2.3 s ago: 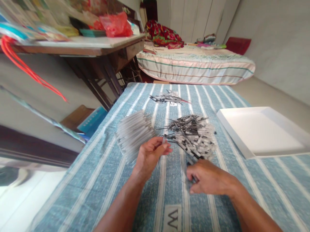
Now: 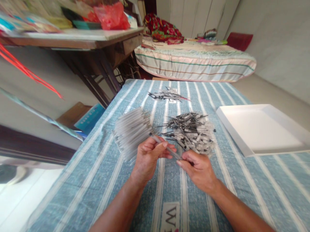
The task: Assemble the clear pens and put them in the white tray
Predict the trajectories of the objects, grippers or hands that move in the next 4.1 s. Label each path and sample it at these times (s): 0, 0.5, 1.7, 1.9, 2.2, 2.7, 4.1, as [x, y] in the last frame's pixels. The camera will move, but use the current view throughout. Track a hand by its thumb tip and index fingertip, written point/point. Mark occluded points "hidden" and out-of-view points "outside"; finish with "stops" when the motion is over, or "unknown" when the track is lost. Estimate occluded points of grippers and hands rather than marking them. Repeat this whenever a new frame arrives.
clear pen: [167, 148] [171, 146] [250, 146] [250, 146] [250, 146] hidden hidden
left hand: [168, 143]/[166, 143] [171, 143]/[171, 143] [148, 145]/[147, 146] [149, 146]/[149, 149] [152, 146]/[151, 149] [155, 148]/[155, 151] [167, 149]/[167, 151]
right hand: [179, 162]/[185, 167] [182, 154]/[183, 159] [246, 142]/[245, 147] unknown

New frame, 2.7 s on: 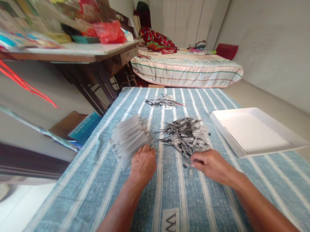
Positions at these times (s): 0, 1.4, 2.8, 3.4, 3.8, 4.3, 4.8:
clear pen: hidden [160, 153] [159, 153] [167, 154] [161, 147] [166, 150] [173, 156]
small black end plug: [185, 167] [185, 167] [185, 167] [185, 167] [185, 167] [184, 164] [179, 155]
pen ink refill: hidden hidden [179, 145] [172, 151] hidden hidden hidden
left hand: [153, 155]/[153, 158] [165, 155]/[165, 157] [163, 154]/[165, 155] [169, 159]/[170, 158] [163, 152]/[163, 149] [166, 156]/[168, 145] [175, 162]/[178, 155]
right hand: [194, 163]/[195, 167] [188, 163]/[188, 164] [184, 147]/[183, 147] [181, 149]/[178, 150] [186, 159]/[183, 159] [187, 163]/[186, 169] [182, 157]/[179, 155]

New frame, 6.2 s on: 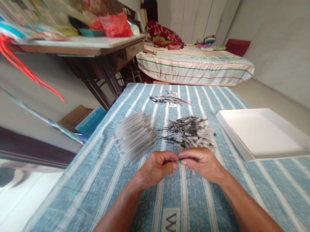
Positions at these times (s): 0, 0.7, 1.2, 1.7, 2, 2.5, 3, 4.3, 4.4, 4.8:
clear pen: [175, 162] [176, 163] [174, 161] [175, 161] [175, 161] [175, 159] [176, 159] [160, 147] stops
small black end plug: [179, 161] [179, 162] [179, 160] [180, 159] [180, 159] hidden hidden [153, 136] stops
left hand: [177, 167]/[181, 167] [179, 167]/[182, 167] [179, 166]/[178, 165] [177, 165]/[177, 165] [176, 166]/[177, 166] [176, 164]/[178, 165] [175, 162]/[176, 166] [166, 145]/[165, 142] stops
right hand: [182, 162]/[179, 162] [181, 161]/[187, 170] [182, 160]/[184, 163] [182, 158]/[184, 165] [181, 159]/[183, 164] [182, 156]/[186, 165] [182, 154]/[188, 163] [186, 154]/[190, 156] [186, 153]/[190, 155] [185, 151]/[184, 151]

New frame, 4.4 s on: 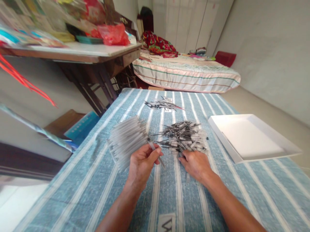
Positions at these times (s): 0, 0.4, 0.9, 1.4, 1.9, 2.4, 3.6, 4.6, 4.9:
clear pen: [155, 152] [155, 154] [152, 154] [152, 153] [151, 153] [151, 153] [146, 148] [153, 152] [153, 151]
small black end plug: [149, 140] [147, 140] [145, 140] [145, 140] [145, 140] [141, 140] [133, 140] [137, 140] [136, 140]
clear pen cap: hidden hidden hidden hidden hidden hidden [177, 157] [171, 163] [166, 160]
left hand: [162, 149]/[161, 148] [160, 149]/[159, 148] [158, 149]/[158, 149] [158, 148]/[157, 149] [158, 148]/[157, 148] [155, 146]/[155, 147] [149, 144]/[150, 146] [152, 145]/[153, 147] [152, 144]/[151, 146]
right hand: [181, 158]/[185, 160] [180, 155]/[180, 156] [177, 155]/[175, 155] [182, 151]/[179, 152] [181, 153]/[178, 153] [182, 152]/[180, 152] [179, 159]/[178, 162] [173, 165]/[172, 168] [170, 164]/[169, 167]

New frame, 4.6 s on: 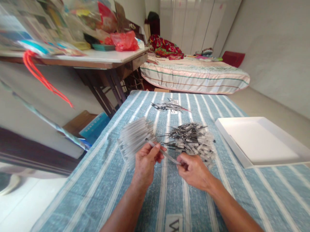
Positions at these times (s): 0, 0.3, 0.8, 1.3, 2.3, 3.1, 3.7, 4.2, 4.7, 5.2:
clear pen: [162, 151] [162, 151] [162, 151] [164, 149] [239, 145] [240, 147] stops
clear pen cap: [178, 164] [174, 160] [173, 159] [171, 157] hidden hidden hidden hidden hidden hidden
left hand: [161, 145]/[161, 147] [160, 144]/[160, 146] [162, 146]/[161, 148] [168, 146]/[167, 148] [173, 151]/[173, 152] [155, 143]/[155, 143] [157, 153]/[156, 154] [159, 156]/[159, 158] [166, 155]/[166, 157] [170, 153]/[169, 151]
right hand: [180, 166]/[180, 168] [177, 164]/[177, 167] [178, 162]/[175, 163] [173, 161]/[173, 163] [243, 150]/[248, 156] unknown

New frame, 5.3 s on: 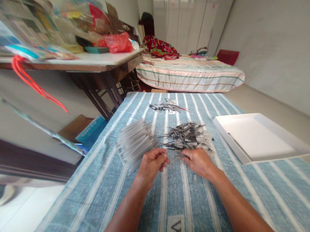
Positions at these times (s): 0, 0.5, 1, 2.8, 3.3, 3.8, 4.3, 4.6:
clear pen barrel: [163, 153] [165, 154] [166, 156] [170, 158] [175, 161] [170, 152] [173, 156] [175, 157]
pen ink refill: hidden hidden hidden [185, 153] [180, 159] hidden hidden hidden
left hand: [169, 155]/[168, 152] [170, 156]/[170, 155] [170, 157]/[171, 157] [172, 162]/[174, 160] [177, 167]/[179, 167] [172, 158]/[174, 149] [173, 160]/[176, 155] [176, 162]/[179, 155]
right hand: [185, 157]/[184, 159] [187, 155]/[186, 156] [185, 155]/[185, 156] [199, 150]/[199, 155] [188, 159]/[186, 163] [187, 156]/[187, 156] [184, 156]/[184, 157] [183, 160]/[182, 158]

